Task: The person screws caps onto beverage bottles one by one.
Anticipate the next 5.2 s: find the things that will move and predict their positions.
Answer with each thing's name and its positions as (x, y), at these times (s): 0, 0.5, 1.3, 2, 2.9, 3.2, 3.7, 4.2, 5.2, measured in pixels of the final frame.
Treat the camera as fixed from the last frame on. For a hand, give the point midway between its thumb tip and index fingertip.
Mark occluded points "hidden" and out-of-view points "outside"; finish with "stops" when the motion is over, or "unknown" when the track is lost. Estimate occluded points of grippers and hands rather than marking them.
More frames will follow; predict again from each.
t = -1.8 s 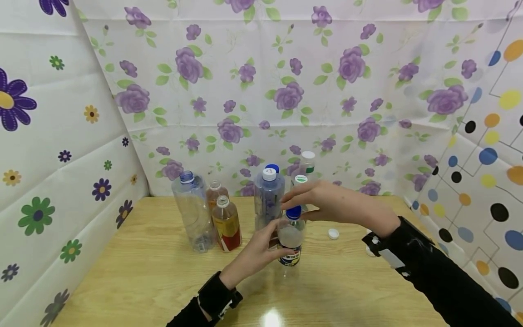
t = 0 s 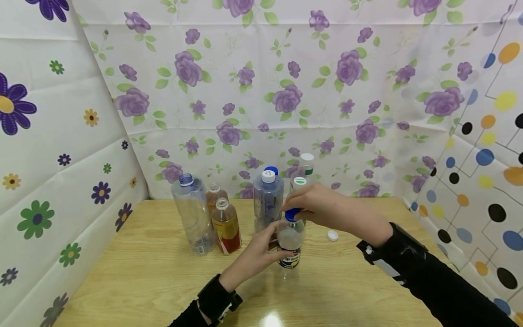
Pepsi bottle: (289, 246) (289, 246) (289, 246) (289, 247) (289, 247) (289, 247) (289, 246) (290, 248) (305, 229)
blue bottle cap: (293, 214) (292, 214) (292, 215) (292, 215) (292, 214) (293, 215) (292, 215) (293, 214) (312, 199)
left hand: (288, 234) (288, 233) (288, 234) (288, 234) (288, 234) (288, 234) (288, 234) (288, 234) (303, 220)
right hand: (285, 214) (285, 213) (285, 216) (289, 216) (286, 216) (289, 215) (286, 216) (289, 213) (320, 232)

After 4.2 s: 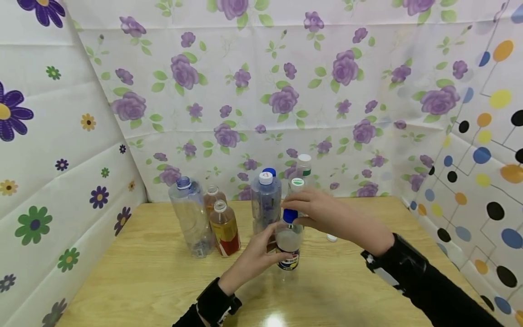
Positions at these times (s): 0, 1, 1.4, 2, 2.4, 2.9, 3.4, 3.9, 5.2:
Pepsi bottle: (288, 249) (303, 230) stops
blue bottle cap: (290, 215) (310, 200) (307, 196) (310, 199) stops
large clear bluish bottle: (192, 219) (192, 219) (192, 219) (192, 219) (192, 219) (192, 219) (192, 219) (191, 221) (264, 240)
left hand: (286, 235) (301, 221) (300, 219) (298, 231) (275, 246) (184, 234) (183, 220) (191, 220) (262, 243)
right hand: (286, 214) (318, 232) (318, 234) (318, 236) (320, 236) (321, 237) (321, 238) (321, 239) (340, 230)

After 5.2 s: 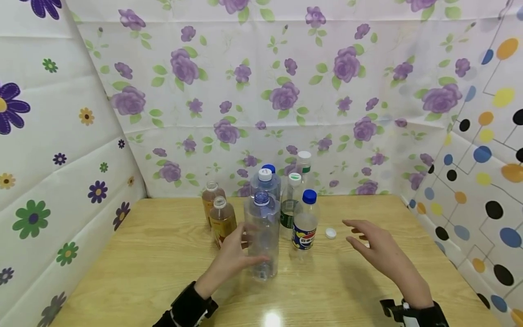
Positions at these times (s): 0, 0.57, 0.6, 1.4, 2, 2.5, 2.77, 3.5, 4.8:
white bottle cap: (330, 233) (330, 233) (330, 233) (330, 233) (329, 234) (332, 226) (334, 216) (335, 207) (296, 215)
right hand: (339, 228) (354, 222) (355, 222) (333, 227) (321, 235) (324, 226) (325, 216) (330, 206) (291, 215)

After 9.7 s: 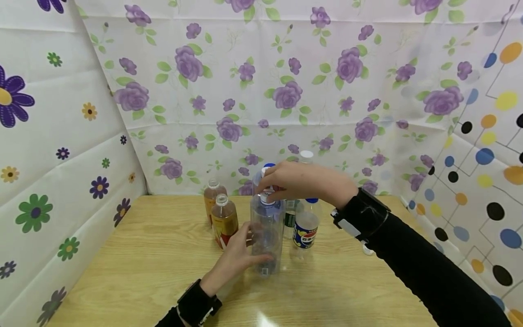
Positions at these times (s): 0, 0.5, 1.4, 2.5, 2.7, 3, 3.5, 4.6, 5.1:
left hand: (265, 238) (264, 237) (265, 238) (264, 237) (265, 237) (266, 238) (265, 235) (223, 207) (222, 210)
right hand: (260, 199) (263, 200) (259, 199) (260, 197) (260, 198) (263, 197) (296, 202) (344, 234) (344, 236)

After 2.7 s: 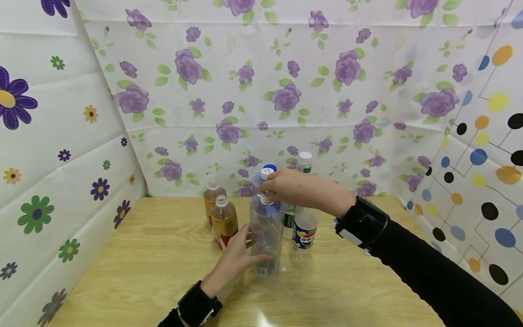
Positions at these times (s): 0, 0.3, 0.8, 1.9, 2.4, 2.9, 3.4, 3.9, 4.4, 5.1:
bottle with gold and red label: (225, 224) (225, 224) (225, 224) (225, 224) (226, 225) (227, 228) (229, 225) (243, 244) (273, 271) (270, 266)
left hand: (264, 238) (265, 238) (264, 236) (223, 208) (222, 212) (224, 216) (225, 214) (242, 231) (271, 251) (269, 251)
right hand: (260, 199) (262, 199) (294, 203) (343, 235) stops

